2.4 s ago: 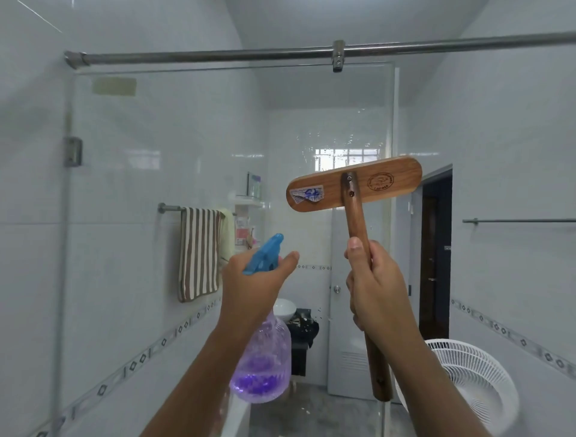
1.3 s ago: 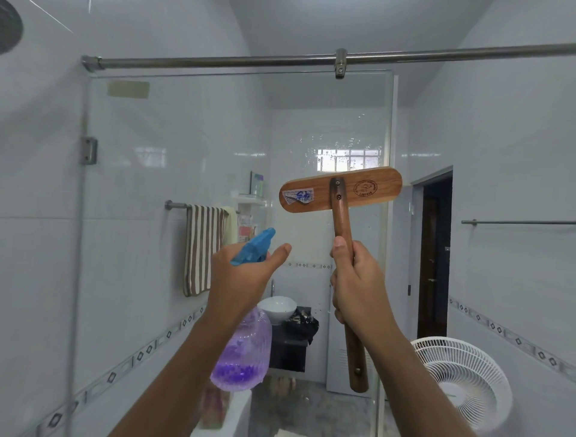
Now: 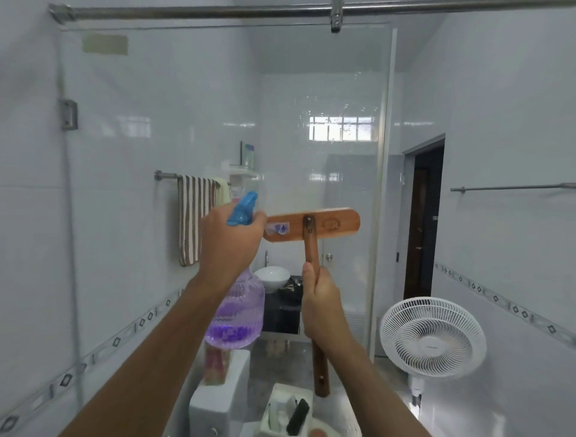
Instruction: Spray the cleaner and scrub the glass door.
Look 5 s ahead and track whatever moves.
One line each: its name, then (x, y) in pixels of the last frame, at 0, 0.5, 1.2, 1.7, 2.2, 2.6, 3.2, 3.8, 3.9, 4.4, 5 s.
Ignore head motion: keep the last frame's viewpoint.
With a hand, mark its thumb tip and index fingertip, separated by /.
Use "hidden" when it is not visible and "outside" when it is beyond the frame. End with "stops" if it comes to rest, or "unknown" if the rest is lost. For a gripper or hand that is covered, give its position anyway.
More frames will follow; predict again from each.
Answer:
purple spray bottle with blue nozzle: (237, 290) (239, 296) (231, 311) (229, 306) (209, 300) (199, 308) (167, 284) (161, 285) (159, 279) (145, 279) (128, 282)
wooden scrub brush: (311, 240) (328, 254) (336, 238) (317, 250) (324, 189) (310, 188) (259, 163) (246, 169) (246, 140) (220, 141) (211, 141)
left hand: (262, 209)/(255, 223) (259, 214)/(253, 227) (253, 224)/(246, 238) (253, 221)/(247, 231) (247, 213)/(236, 224) (228, 212)/(216, 226) (199, 196)/(192, 210) (181, 203)/(181, 217) (177, 198)/(174, 215) (165, 199)/(164, 209) (161, 199)/(152, 212)
right hand: (307, 262)/(299, 271) (325, 279)/(315, 291) (332, 257)/(322, 275) (314, 272)/(307, 284) (323, 204)/(313, 225) (309, 202)/(297, 218) (261, 175)/(254, 201) (245, 181)/(238, 207) (248, 150)/(241, 177) (223, 151)/(216, 181) (215, 149)/(205, 179)

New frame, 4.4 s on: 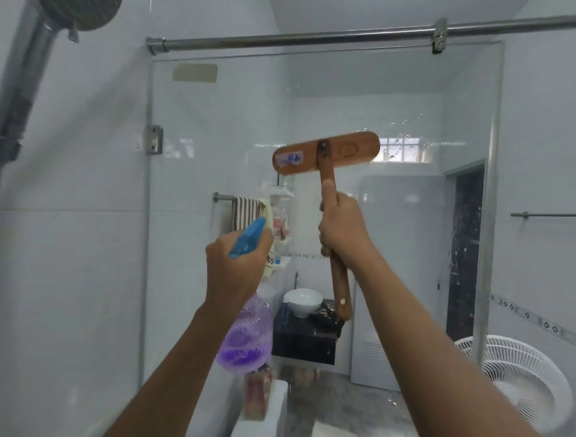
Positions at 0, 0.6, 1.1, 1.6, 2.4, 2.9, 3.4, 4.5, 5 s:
purple spray bottle with blue nozzle: (247, 318) (231, 322) (217, 328) (206, 335) (148, 299) (118, 306) (101, 323) (109, 331) (137, 328)
wooden scrub brush: (326, 168) (317, 168) (296, 217) (284, 266) (245, 170) (204, 187) (192, 182) (196, 278) (223, 268)
left hand: (268, 230)/(262, 240) (266, 230)/(252, 243) (248, 235)/(234, 243) (234, 238)/(224, 248) (186, 210)/(171, 228) (149, 208)/(136, 231) (130, 222)/(120, 240) (138, 233)/(130, 256) (161, 231)/(154, 250)
right hand: (327, 179)/(317, 210) (320, 176)/(307, 208) (295, 231)/(284, 258) (281, 283)/(269, 303) (244, 181)/(237, 210) (204, 201)/(196, 222) (188, 195)/(181, 217) (188, 300)/(181, 315) (218, 289)/(208, 300)

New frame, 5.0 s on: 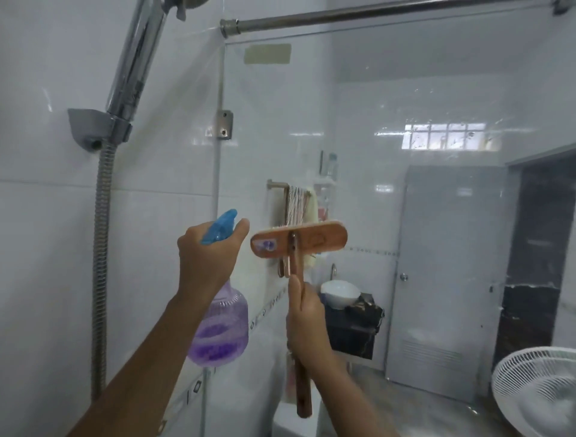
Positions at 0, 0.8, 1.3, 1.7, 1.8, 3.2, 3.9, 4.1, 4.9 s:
purple spray bottle with blue nozzle: (221, 307) (213, 338) (192, 436) (180, 434) outside outside (209, 422) (203, 416) outside
wooden scrub brush: (296, 255) (335, 166) (276, 342) (263, 268) (259, 323) (257, 350) (290, 247) (280, 249) (300, 266)
left hand: (243, 215)/(233, 233) (258, 243)/(242, 264) (226, 334)/(210, 354) (207, 330)/(198, 348) (205, 333)/(195, 354) (225, 344)/(215, 352) (245, 323)/(235, 332) (238, 321)/(228, 327) (234, 340)/(225, 351)
right hand: (293, 276)/(280, 286) (335, 177)/(325, 205) (271, 369)/(258, 384) (258, 290)/(248, 308) (253, 347)/(242, 366) (252, 376)/(242, 395) (288, 265)/(278, 286) (278, 268)/(268, 287) (294, 287)/(282, 310)

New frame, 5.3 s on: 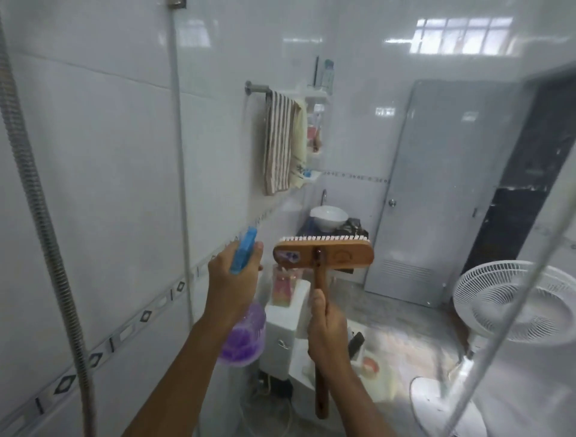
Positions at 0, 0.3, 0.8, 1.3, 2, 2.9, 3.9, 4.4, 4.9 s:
purple spray bottle with blue nozzle: (244, 320) (281, 335) (305, 353) (298, 343) (293, 346) (307, 358) (396, 361) (399, 356) (408, 355)
wooden scrub brush: (320, 267) (382, 177) (426, 187) (418, 166) (346, 293) (392, 179) (537, 161) (526, 167) (469, 286)
left hand: (257, 241)/(257, 252) (302, 250)/(298, 259) (345, 255)/(322, 279) (339, 241)/(319, 257) (319, 247)/(304, 266) (332, 253)/(321, 274) (449, 268)/(432, 279) (451, 257)/(433, 272) (445, 255)/(429, 266)
right hand: (317, 291)/(302, 306) (377, 203)/(362, 232) (421, 209)/(405, 243) (422, 181)/(398, 206) (351, 317)/(328, 319) (389, 193)/(372, 220) (541, 175)/(516, 214) (527, 185)/(505, 221) (467, 307)/(448, 330)

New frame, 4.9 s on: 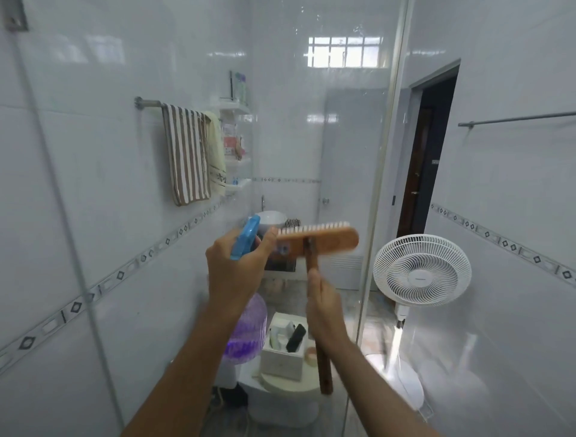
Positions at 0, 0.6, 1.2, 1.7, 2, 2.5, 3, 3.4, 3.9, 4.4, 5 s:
purple spray bottle with blue nozzle: (246, 315) (268, 306) (255, 308) (220, 294) (198, 268) (165, 229) (136, 225) (119, 236) (132, 307) outside outside
wooden scrub brush: (311, 254) (319, 278) (306, 272) (288, 237) (271, 140) (237, 52) (208, 191) (182, 59) (209, 279) (191, 421) outside
left hand: (272, 229)/(262, 240) (293, 222)/(283, 238) (272, 225)/(265, 241) (233, 208)/(231, 225) (216, 183)/(212, 197) (191, 147)/(185, 162) (151, 138)/(148, 153) (127, 144)/(129, 157) (143, 232)/(142, 247) (127, 426)/(129, 436) outside
right hand: (310, 271)/(300, 293) (319, 295)/(307, 314) (303, 289)/(293, 308) (285, 254)/(271, 264) (269, 157)/(257, 185) (238, 60)/(235, 105) (203, 210)/(196, 228) (184, 68)/(183, 110) (203, 297)/(198, 309) outside outside

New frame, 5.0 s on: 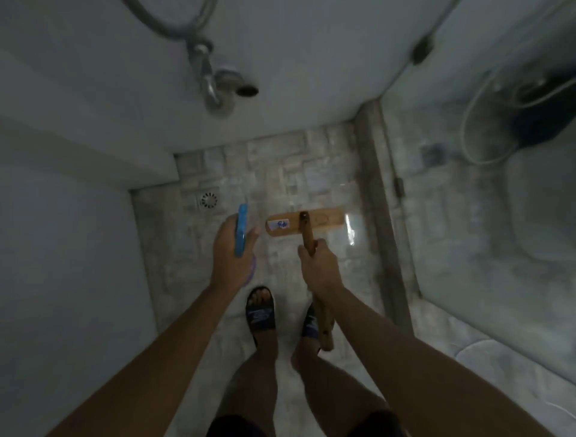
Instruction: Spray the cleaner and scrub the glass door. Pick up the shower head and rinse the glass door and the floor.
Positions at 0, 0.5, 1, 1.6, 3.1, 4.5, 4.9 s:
wooden scrub brush: (307, 232) (272, 229) (265, 234) hidden hidden (248, 261) (248, 261)
left hand: (259, 228)/(254, 224) (245, 241)/(235, 231) (247, 253)/(226, 236) unknown
right hand: (302, 245)/(305, 253) (274, 238)/(278, 241) (268, 240)/(272, 233) unknown

